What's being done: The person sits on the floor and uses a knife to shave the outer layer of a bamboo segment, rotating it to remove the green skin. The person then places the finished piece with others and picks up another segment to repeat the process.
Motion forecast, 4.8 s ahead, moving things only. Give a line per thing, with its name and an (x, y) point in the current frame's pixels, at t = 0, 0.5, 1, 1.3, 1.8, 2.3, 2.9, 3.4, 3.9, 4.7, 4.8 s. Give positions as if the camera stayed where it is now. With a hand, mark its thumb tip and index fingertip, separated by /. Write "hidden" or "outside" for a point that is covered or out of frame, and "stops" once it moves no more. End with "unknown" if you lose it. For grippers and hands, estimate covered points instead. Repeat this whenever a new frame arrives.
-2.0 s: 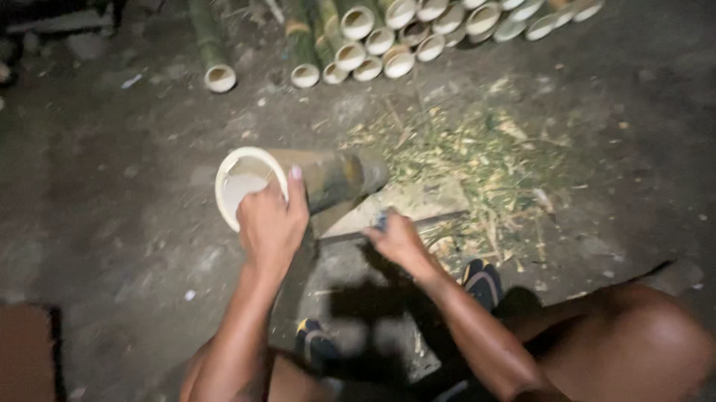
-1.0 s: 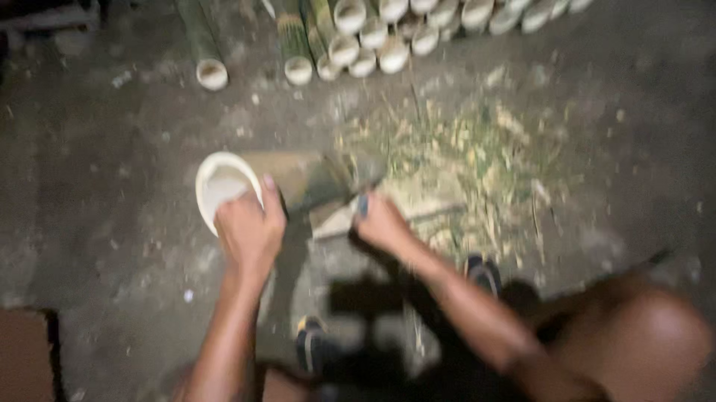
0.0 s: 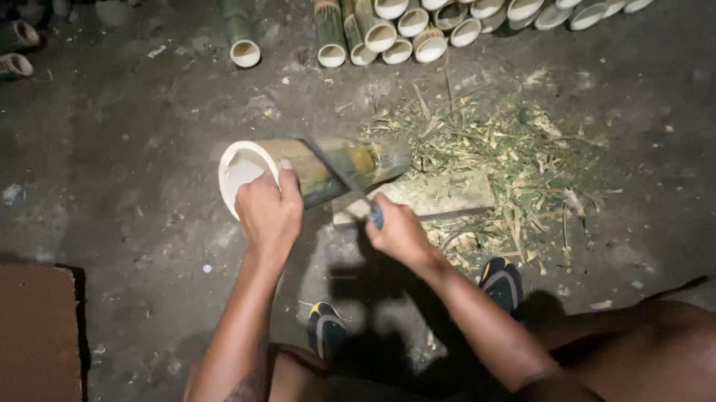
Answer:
green bamboo segment with yellow-streaked node: (315, 171) (309, 165) (303, 169) (309, 184) (310, 172) (312, 168) (308, 157) (329, 170) (330, 167) (314, 168) (315, 171)
long knife with blue handle: (345, 179) (322, 168) (331, 176) (383, 181) (356, 181) (379, 184) (425, 196) (389, 182) (396, 163) (353, 190) (388, 184)
left hand: (285, 165)/(285, 187) (282, 161)/(286, 183) (280, 164)/(288, 185) (279, 169)/(279, 195) (273, 159)/(276, 188) (276, 161)/(281, 193) (293, 163)/(276, 176) (301, 164)/(295, 186) (297, 159)/(295, 181) (287, 164)/(285, 188) (283, 166)/(282, 187)
right hand: (374, 220)/(377, 208) (371, 222)/(374, 212) (368, 228)/(372, 220) (387, 218)/(398, 212) (374, 221)/(378, 213) (394, 228)/(402, 222) (416, 237)/(422, 236) (389, 206)/(396, 197) (391, 200)/(394, 190) (371, 215)/(378, 203) (387, 203)/(397, 199)

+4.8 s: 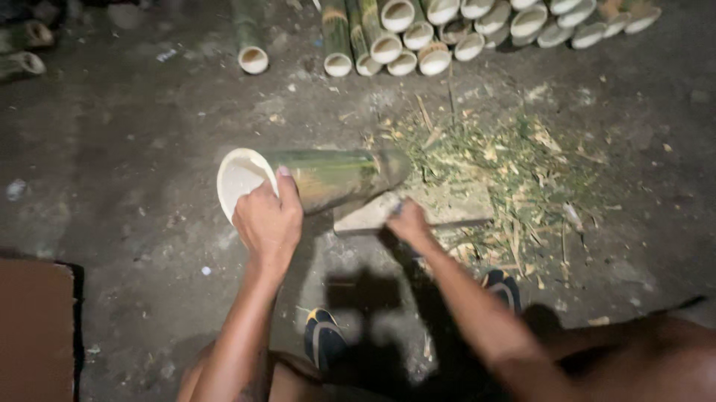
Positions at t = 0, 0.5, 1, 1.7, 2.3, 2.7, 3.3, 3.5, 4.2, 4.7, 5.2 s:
green bamboo segment with yellow-streaked node: (315, 179) (315, 183) (319, 194) (311, 194) (321, 185) (333, 177) (326, 189) stops
long knife with blue handle: (389, 195) (386, 194) (381, 187) (332, 205) (418, 208) (384, 170) (387, 186) (355, 200) (411, 217) (389, 213) (392, 210)
left hand: (285, 172)/(284, 193) (279, 175)/(277, 202) (267, 179)/(267, 208) (266, 177)/(268, 206) (284, 162)/(275, 196) (313, 177)/(296, 193) (299, 182)/(291, 204) (293, 178)/(290, 202) (281, 181)/(281, 205) stops
right hand: (387, 215)/(397, 211) (384, 215)/(390, 209) (384, 225)/(389, 212) (370, 251)/(376, 238) (414, 233)/(424, 225) (386, 214)/(395, 203) (390, 222)/(396, 212) (386, 241)/(391, 232) (401, 231)/(407, 223) (387, 235)/(392, 223) (400, 231)/(402, 225)

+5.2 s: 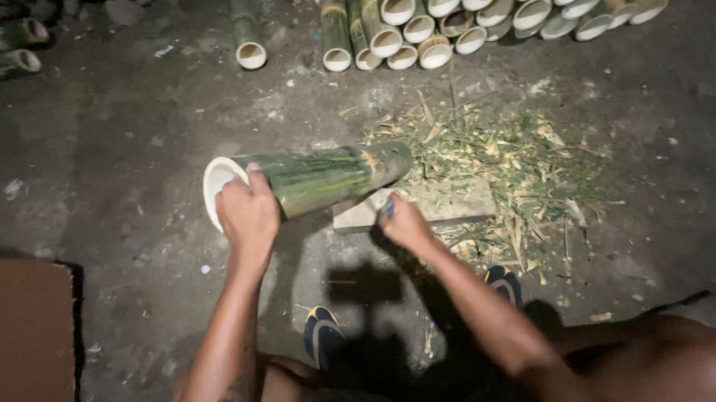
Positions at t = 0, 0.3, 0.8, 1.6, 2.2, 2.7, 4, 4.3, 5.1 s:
green bamboo segment with yellow-streaked node: (309, 180) (312, 187) (303, 186) (310, 180) (304, 183) (308, 172) (322, 174) (323, 179) (304, 194)
long knife with blue handle: (381, 195) (427, 209) (366, 175) (396, 193) (395, 177) (428, 189) (348, 164) (401, 171) (377, 218)
left hand: (256, 168)/(257, 194) (255, 174)/(256, 196) (244, 166)/(247, 195) (250, 163)/(247, 192) (246, 160)/(242, 185) (269, 157)/(264, 169) (289, 180)/(289, 191) (294, 186)/(289, 197) (257, 173)/(269, 199)
right hand: (391, 217)/(393, 210) (415, 215)/(423, 212) (371, 216)/(378, 206) (394, 228)/(405, 224) (420, 213)/(428, 204) (427, 234)/(439, 231) (395, 223)/(399, 200) (419, 211)/(426, 189) (381, 233)/(385, 211)

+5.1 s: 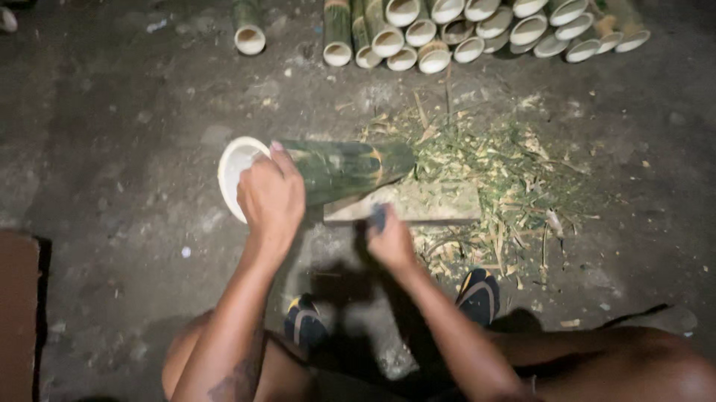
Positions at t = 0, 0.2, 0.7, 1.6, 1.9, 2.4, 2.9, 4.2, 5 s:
green bamboo segment with yellow-streaked node: (319, 170) (322, 171) (323, 167) (338, 171) (343, 168) (340, 171) (347, 171) (349, 162) (345, 165)
long knife with blue handle: (376, 207) (381, 167) (375, 191) (361, 195) (393, 180) (389, 206) (413, 217) (398, 159) (392, 169)
left hand: (279, 142)/(282, 170) (275, 138)/(278, 166) (277, 138)/(283, 166) (280, 141)/(283, 168) (280, 139)/(281, 166) (285, 139)/(282, 167) (322, 131)/(312, 154) (320, 144)/(317, 166) (310, 140)/(303, 162)
right hand: (379, 221)/(384, 201) (390, 224)/(396, 205) (391, 230)/(398, 208) (393, 229)/(395, 213) (402, 223)/(411, 206) (405, 232)/(412, 216) (409, 247)/(426, 228) (404, 215)/(411, 202) (409, 224)/(413, 208)

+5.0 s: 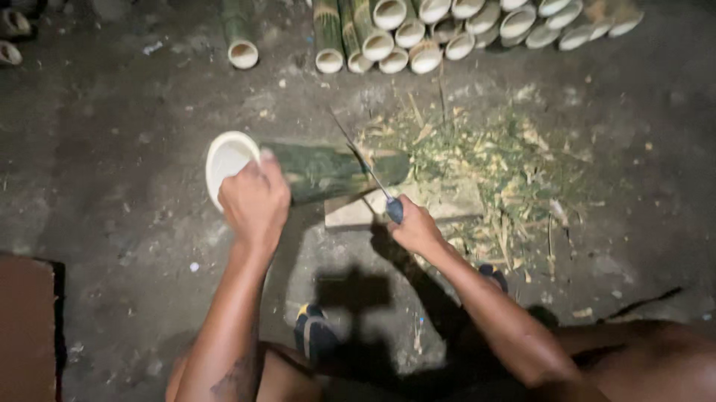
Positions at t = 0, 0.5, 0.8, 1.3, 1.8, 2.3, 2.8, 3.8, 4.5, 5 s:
green bamboo segment with yellow-streaked node: (308, 171) (309, 167) (305, 176) (305, 174) (303, 172) (309, 179) (307, 183) (350, 135) outside outside
long knife with blue handle: (368, 168) (396, 185) (385, 202) (329, 178) (382, 183) (374, 176) (358, 187) (451, 146) stops
left hand: (266, 149)/(266, 172) (271, 155)/(268, 175) (260, 154)/(263, 178) (256, 157)/(261, 184) (250, 158)/(256, 182) (249, 157)/(255, 182) (249, 165)/(256, 188) (358, 139)/(358, 151) (384, 95)/(387, 93) (390, 30)/(396, 30)
right hand: (391, 221)/(395, 204) (410, 215)/(416, 199) (391, 234)/(394, 214) (376, 230)/(375, 211) (383, 216)/(392, 200) (381, 230)/(386, 211) (390, 232)/(394, 216) (380, 147)/(360, 161) (383, 47)/(389, 36) (401, 37)/(403, 30)

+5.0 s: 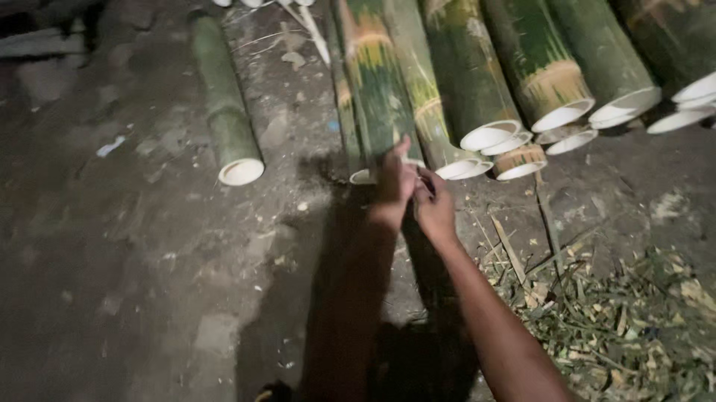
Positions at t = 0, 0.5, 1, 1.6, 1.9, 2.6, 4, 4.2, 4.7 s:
green bamboo segment with yellow-streaked node: (375, 73) (346, 234) stops
long knife with blue handle: (495, 375) (495, 375) (495, 375) (495, 375) (495, 375) outside outside outside outside
dull green bamboo segment: (224, 98) (245, 105) (249, 152) (270, 242) (292, 308) (331, 377) outside outside outside
left hand: (406, 145)/(414, 142) (294, 166)/(300, 166) (287, 214)/(291, 218) (311, 314)/(311, 322) (310, 392)/(307, 394) outside outside outside outside
right hand: (421, 182)/(423, 167) (335, 223)/(336, 210) (332, 244)/(332, 238) (345, 299)/(343, 286) (402, 342)/(402, 338) (438, 387)/(436, 385) outside outside outside

